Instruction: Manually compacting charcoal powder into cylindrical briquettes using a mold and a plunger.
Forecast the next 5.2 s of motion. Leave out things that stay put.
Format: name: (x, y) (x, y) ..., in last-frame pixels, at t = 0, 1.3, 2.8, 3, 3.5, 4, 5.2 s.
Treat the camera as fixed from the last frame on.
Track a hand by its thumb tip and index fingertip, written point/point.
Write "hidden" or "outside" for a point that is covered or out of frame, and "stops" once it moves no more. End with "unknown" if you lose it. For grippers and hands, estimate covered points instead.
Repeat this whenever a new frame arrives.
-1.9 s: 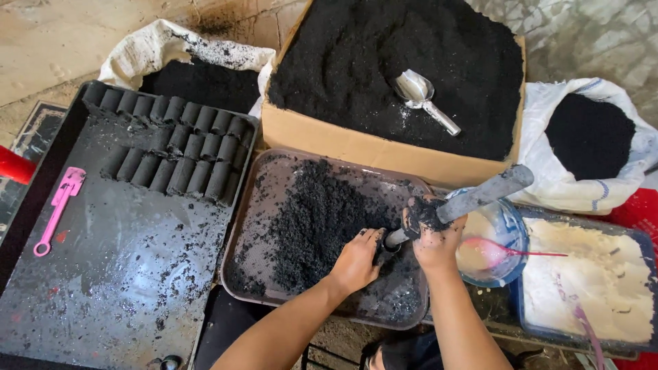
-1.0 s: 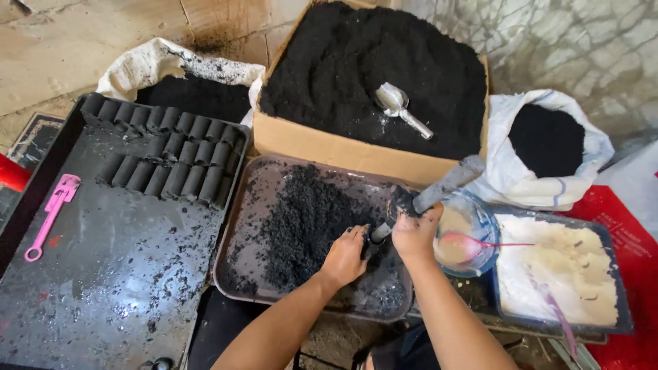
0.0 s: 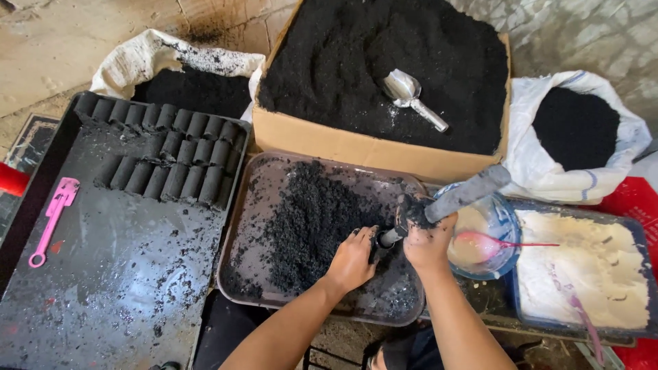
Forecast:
long gray plunger rod: (440, 209) (454, 211) (454, 210) (462, 216) (449, 220) (478, 246) (449, 215)
right hand: (415, 197)/(419, 201) (435, 216)/(445, 195) (430, 218)/(446, 208) (433, 222)/(451, 215) (425, 215)/(453, 212) (445, 233)/(483, 242) (424, 214)/(425, 201)

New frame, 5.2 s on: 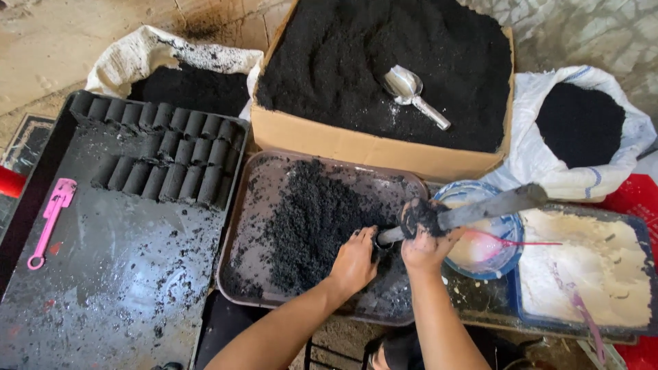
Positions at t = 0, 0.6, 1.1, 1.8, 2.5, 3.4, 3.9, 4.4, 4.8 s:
long gray plunger rod: (453, 218) (456, 222) (473, 221) (453, 223) (460, 220) (443, 257) (449, 225) (433, 220) (415, 217)
right hand: (427, 216)/(429, 203) (432, 227)/(433, 213) (450, 234)/(448, 220) (426, 223)/(431, 207) (457, 231)/(436, 213) (412, 234)/(435, 230) (408, 226)/(424, 221) (389, 223)/(402, 221) (382, 217)/(391, 219)

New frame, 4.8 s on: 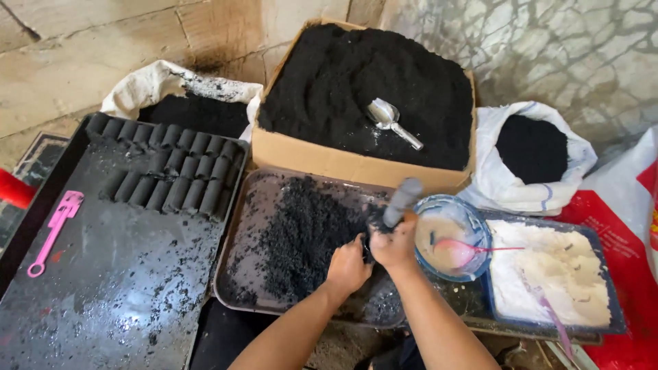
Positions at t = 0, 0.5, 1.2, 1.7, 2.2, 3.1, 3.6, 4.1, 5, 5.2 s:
long gray plunger rod: (393, 216) (409, 202) (411, 207) (405, 225) (425, 215) (411, 233) (418, 238) (429, 232) (421, 234) (421, 231)
right hand: (366, 217)/(373, 219) (387, 210)/(408, 205) (406, 207)/(404, 201) (387, 225)/(386, 215) (403, 211)/(410, 203) (393, 236)/(391, 230) (426, 228)/(409, 226) (399, 245)/(413, 224) (399, 229)/(400, 217) (398, 234)/(421, 220)

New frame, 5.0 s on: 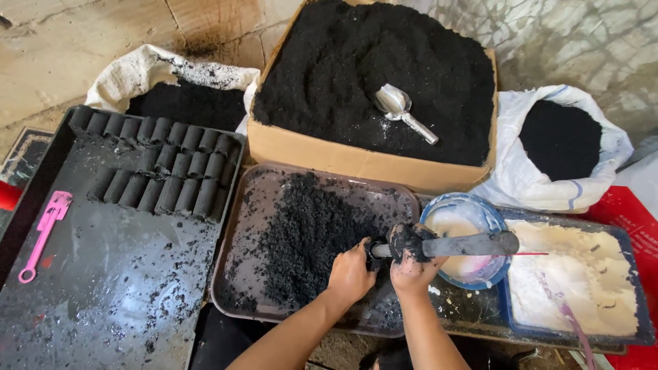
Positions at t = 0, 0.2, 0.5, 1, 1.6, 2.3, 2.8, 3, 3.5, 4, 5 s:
long gray plunger rod: (437, 247) (438, 245) (436, 241) (448, 289) (445, 253) (434, 238) (445, 260) (421, 267) (438, 225) (419, 226) (458, 234)
right hand: (412, 240)/(413, 226) (411, 246)/(437, 232) (435, 247)/(427, 225) (448, 283)/(439, 266) (426, 251)/(427, 251) (409, 247)/(415, 238) (411, 263)/(428, 251) (397, 258)/(408, 242) (407, 223)/(414, 214) (383, 235)/(393, 214) (425, 241)/(431, 235)

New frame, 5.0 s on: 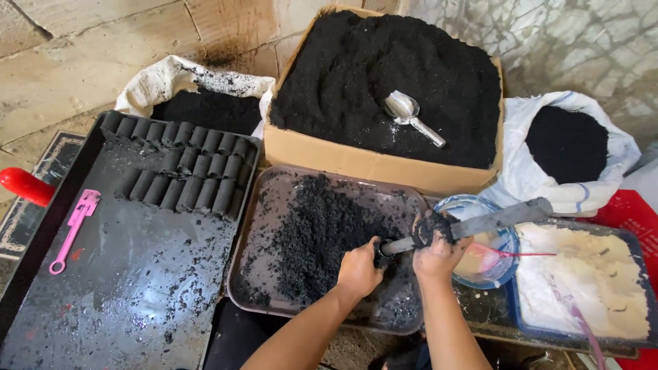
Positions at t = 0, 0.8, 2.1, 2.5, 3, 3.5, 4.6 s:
long gray plunger rod: (464, 228) (459, 248) (443, 230) (427, 233) (432, 233) (443, 218) (464, 234)
right hand: (431, 235)/(438, 230) (414, 252)/(434, 236) (437, 240)/(431, 222) (427, 241)/(413, 227) (404, 237)/(419, 227) (429, 233)/(436, 221) (446, 234)/(440, 217)

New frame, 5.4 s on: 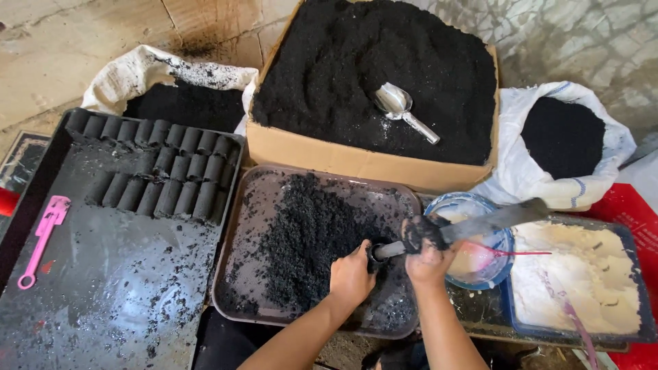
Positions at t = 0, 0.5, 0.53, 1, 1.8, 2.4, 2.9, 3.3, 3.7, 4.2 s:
long gray plunger rod: (454, 232) (440, 240) (442, 240) (447, 229) (476, 288) (473, 303) (439, 353) (424, 343) (395, 324) (351, 324)
metal tube mold with handle: (375, 256) (373, 257) (374, 256) (374, 256) (376, 265) (342, 246) (276, 255) (286, 260) (267, 266) (243, 263)
left hand: (371, 269)/(366, 241) (371, 272)/(365, 239) (371, 271)/(365, 239) (370, 273)/(365, 240) (380, 278)/(363, 246) (348, 242)/(336, 236) (280, 262)/(281, 259) (286, 270)/(276, 259) (266, 258)/(276, 252) (242, 259)/(246, 254)
right hand: (427, 228)/(435, 217) (438, 232)/(429, 228) (446, 233)/(429, 228) (447, 242)/(437, 230) (456, 279)/(467, 273) (450, 297)/(444, 287) (440, 347)/(438, 331) (424, 320)/(422, 327) (401, 345)/(399, 337) (368, 354)/(368, 342)

